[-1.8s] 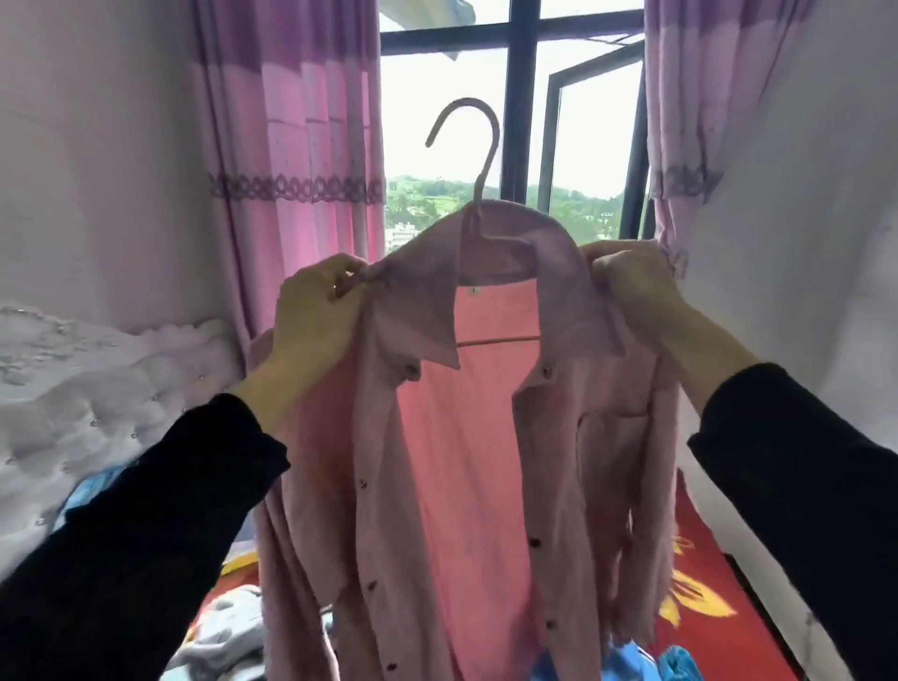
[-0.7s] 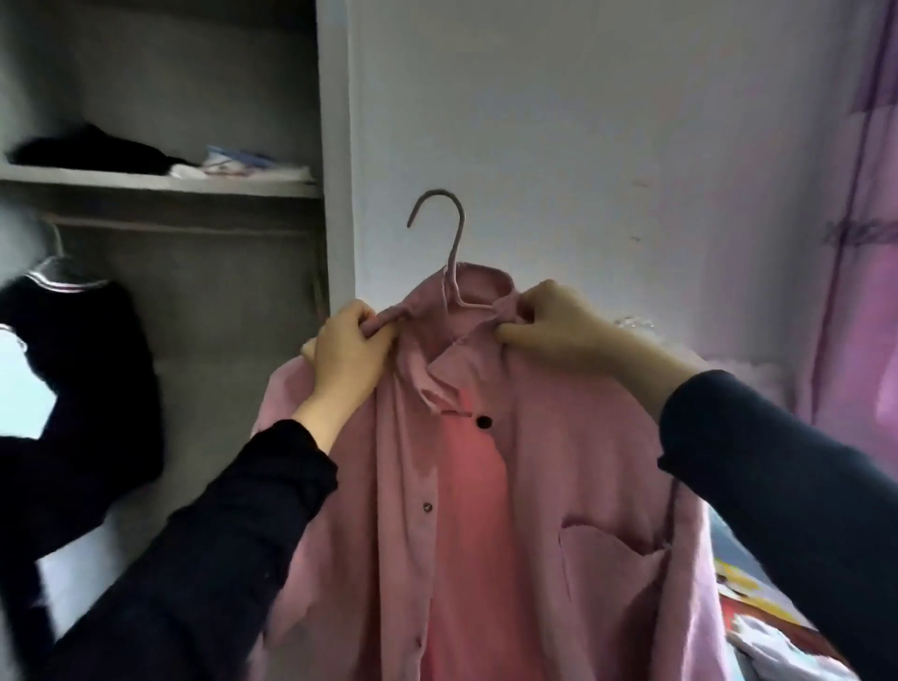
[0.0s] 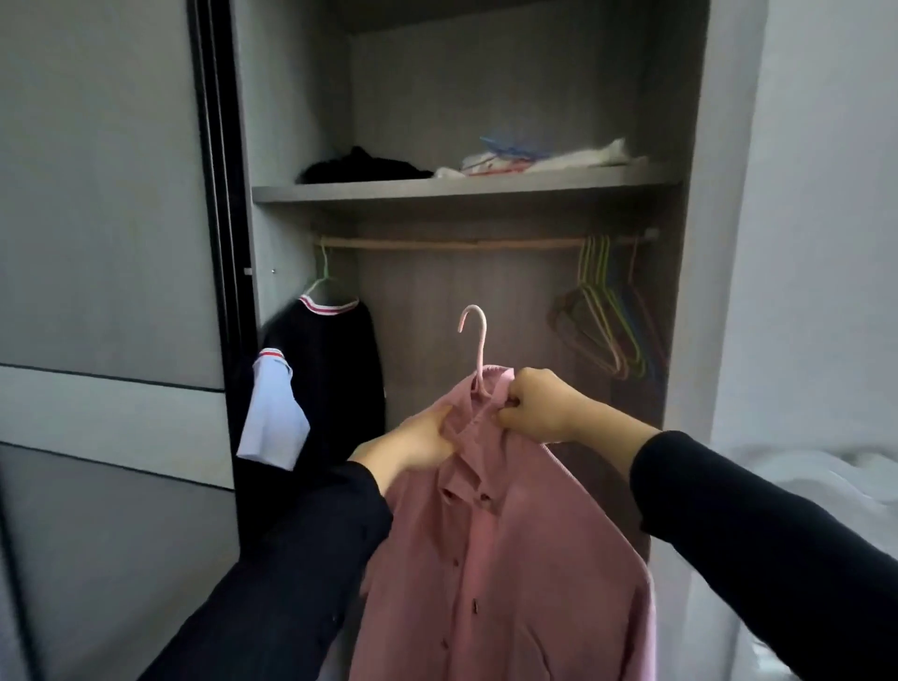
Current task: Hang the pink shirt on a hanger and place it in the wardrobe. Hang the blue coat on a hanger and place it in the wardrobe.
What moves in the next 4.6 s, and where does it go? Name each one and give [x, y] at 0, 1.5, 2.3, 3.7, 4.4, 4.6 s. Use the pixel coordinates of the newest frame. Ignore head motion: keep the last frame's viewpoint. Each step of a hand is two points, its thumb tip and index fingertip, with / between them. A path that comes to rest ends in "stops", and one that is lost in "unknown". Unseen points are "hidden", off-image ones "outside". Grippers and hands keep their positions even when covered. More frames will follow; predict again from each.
pink button-up shirt: [505, 548] [323, 297] [344, 297] [344, 297] hidden hidden
pink wire hanger: [481, 393] [352, 278] [353, 270] [353, 270] hidden hidden
pink wire hanger: [586, 323] [586, 323] [586, 323] [567, 365] outside hidden
left hand: [473, 441]/[475, 408] [342, 235]/[348, 233] [468, 245]/[472, 225] [492, 260]/[490, 237] [672, 619]/[705, 611] outside
right hand: [505, 412]/[519, 421] [348, 288]/[349, 295] [497, 289]/[503, 289] [541, 303]/[547, 320] outside unknown

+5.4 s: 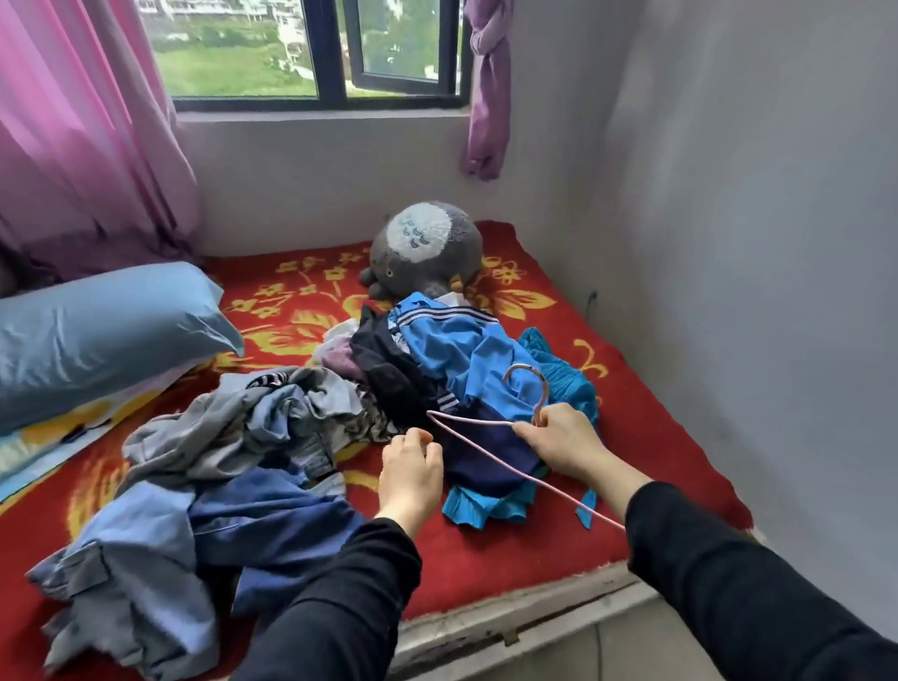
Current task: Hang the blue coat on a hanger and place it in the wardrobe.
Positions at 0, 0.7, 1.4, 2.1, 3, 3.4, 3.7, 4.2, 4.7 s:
pink wire hanger: [533, 449] [541, 346] [554, 371] [549, 140] [504, 55] [547, 93] [562, 144] [504, 203] [504, 165]
blue coat with striped navy sleeves: [463, 372] [463, 372] [470, 364] [459, 237] [414, 178] [451, 215] [441, 245] [411, 298] [430, 311]
left hand: [427, 445]/[428, 444] [484, 401]/[478, 404] [506, 361]/[507, 360] [451, 90]/[445, 93] [464, 177]/[453, 181] [442, 114]/[447, 123] outside [459, 91]/[458, 107] [382, 223]/[373, 207]
right hand: [518, 426]/[548, 441] [545, 353]/[529, 355] [533, 395]/[522, 372] [520, 104]/[517, 113] outside outside [505, 73]/[515, 76] [458, 158]/[462, 163] [464, 100]/[484, 119]

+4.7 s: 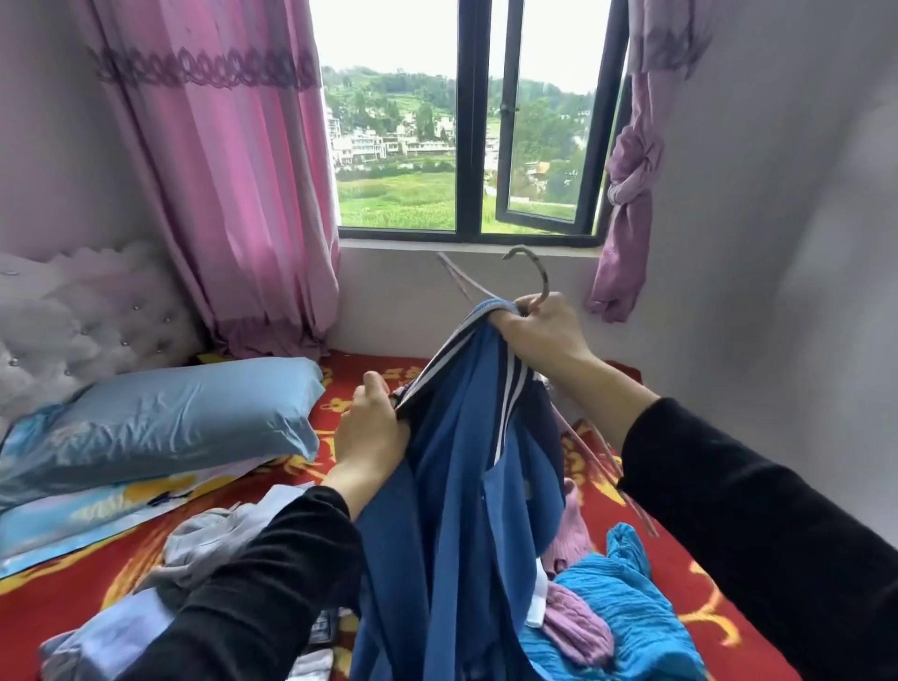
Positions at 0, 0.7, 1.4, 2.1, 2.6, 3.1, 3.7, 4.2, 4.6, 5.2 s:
pink wire hanger: [547, 379] [594, 447] [582, 523] [522, 527] [509, 554] [456, 542] [461, 486] [477, 455] [492, 246] [498, 223]
blue coat with striped navy sleeves: [456, 506] [477, 568] [477, 611] [474, 633] [471, 642] [463, 623] [458, 593] [474, 589] [489, 412] [491, 395]
left hand: [391, 418]/[385, 399] [425, 390]/[420, 412] [431, 418]/[420, 437] [447, 482]/[452, 462] [437, 487]/[440, 494] [381, 467]/[405, 472] [401, 437]/[407, 435] [408, 416]/[415, 416] [405, 206]/[412, 195] [408, 184]/[426, 175]
right hand: [494, 310]/[511, 337] [559, 367]/[556, 378] [552, 469]/[552, 486] [489, 463]/[487, 481] [477, 549]/[493, 551] [509, 505]/[528, 514] [613, 493]/[592, 485] [592, 443]/[597, 452] [611, 219]/[605, 230] [610, 243]/[612, 254]

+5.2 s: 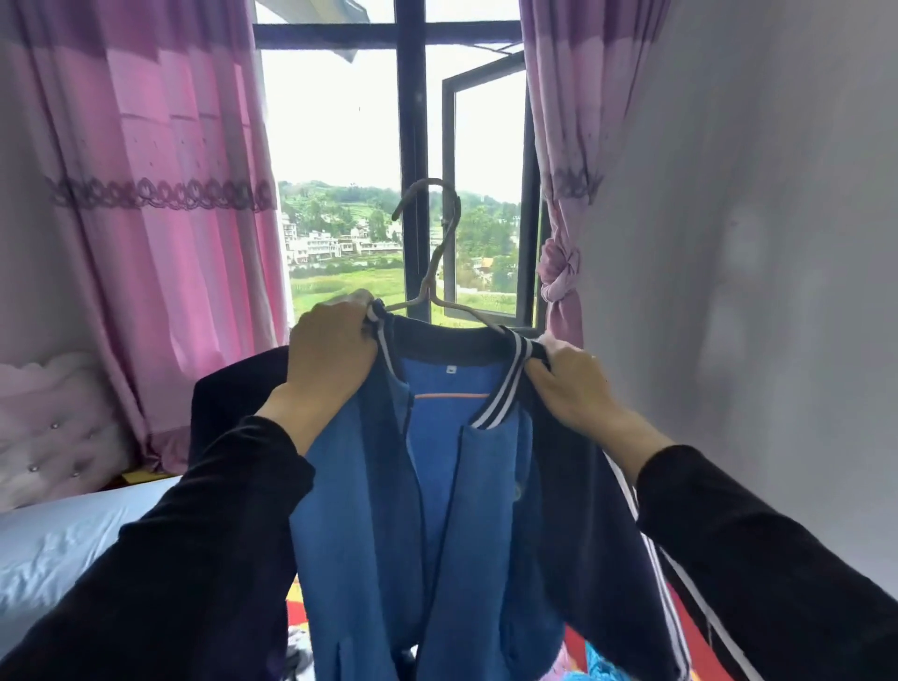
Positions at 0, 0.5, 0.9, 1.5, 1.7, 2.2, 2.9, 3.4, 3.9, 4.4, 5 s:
pink wire hanger: [435, 344] [430, 340] [429, 351] [414, 371] [352, 353] hidden hidden hidden hidden hidden hidden
blue coat with striped navy sleeves: [442, 506] [423, 512] [436, 526] [394, 552] [365, 566] outside hidden hidden hidden hidden hidden
left hand: [351, 317]/[368, 307] [321, 373]/[321, 379] [344, 349]/[331, 379] [303, 379]/[275, 381] [180, 384]/[141, 378] unknown
right hand: [535, 356]/[538, 365] [536, 326]/[547, 350] [522, 334]/[530, 353] [431, 333]/[454, 360] [366, 302]/[394, 336] unknown

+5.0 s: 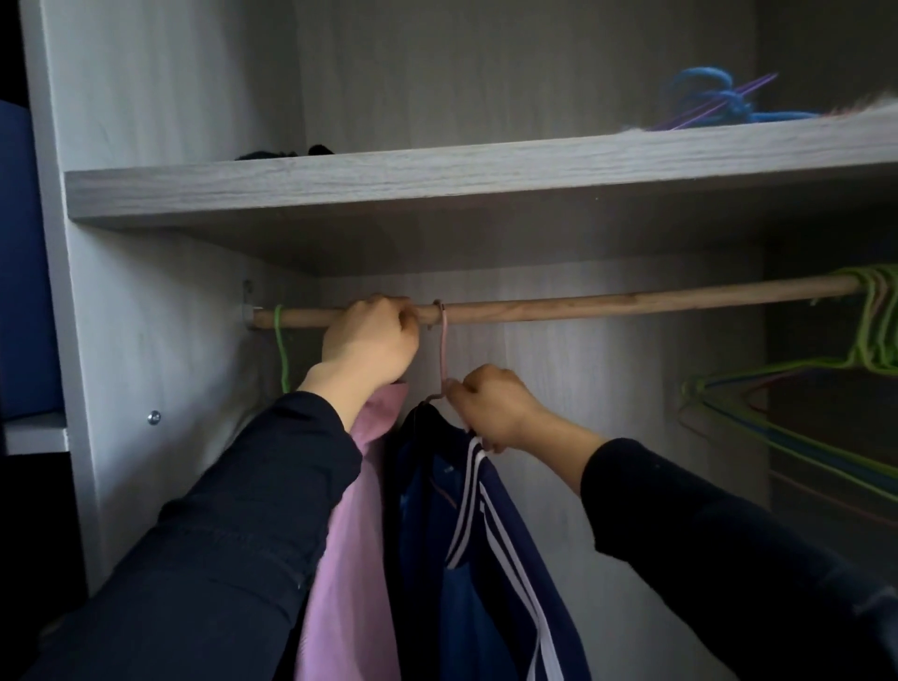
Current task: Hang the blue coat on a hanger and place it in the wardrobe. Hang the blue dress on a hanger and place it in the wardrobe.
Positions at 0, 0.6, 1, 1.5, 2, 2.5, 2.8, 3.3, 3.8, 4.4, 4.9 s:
blue coat with striped navy sleeves: [470, 562] [429, 459] [429, 459] [429, 459] [429, 459] hidden hidden hidden hidden hidden hidden
green wire hanger: [835, 414] [835, 414] [835, 414] [842, 415] outside hidden hidden hidden hidden hidden hidden
left hand: [403, 307]/[410, 304] [630, 303]/[611, 291] [631, 319]/[607, 298] [627, 322]/[611, 281] [857, 448]/[817, 409] unknown
right hand: [447, 379]/[467, 412] [820, 358]/[825, 327] outside/[881, 364] [832, 332]/[830, 348] outside unknown

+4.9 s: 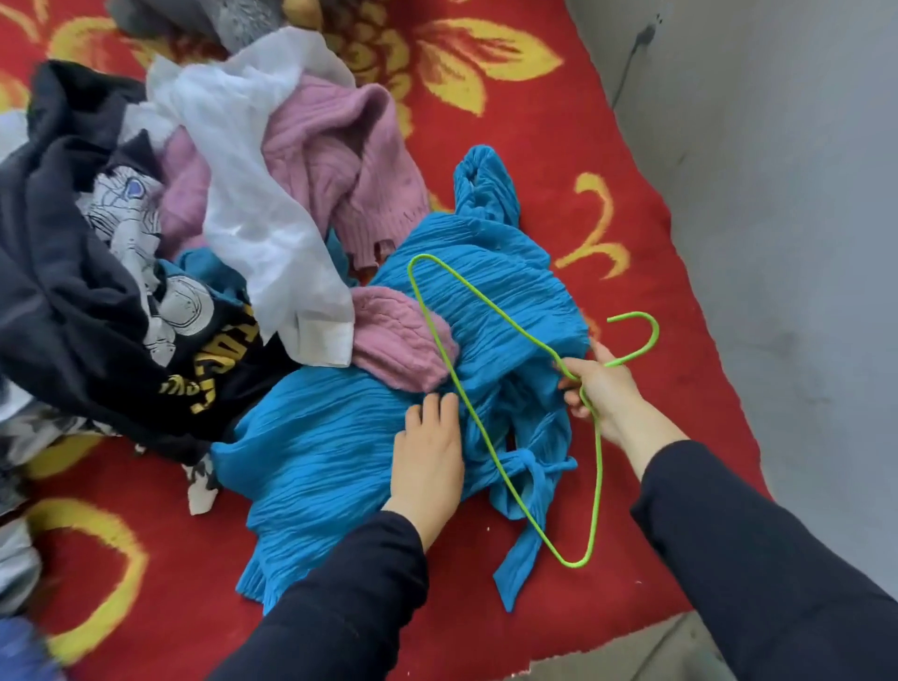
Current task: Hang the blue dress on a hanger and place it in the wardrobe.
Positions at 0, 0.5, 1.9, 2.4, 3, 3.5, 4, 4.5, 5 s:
green wire hanger: [533, 400] [562, 299] hidden hidden hidden hidden hidden hidden hidden
turquoise blue dress: [421, 400] [396, 413] hidden hidden hidden hidden hidden hidden hidden
left hand: [444, 459]/[450, 408] [303, 362]/[308, 387] unknown
right hand: [559, 367]/[567, 344] [605, 227]/[645, 235] unknown

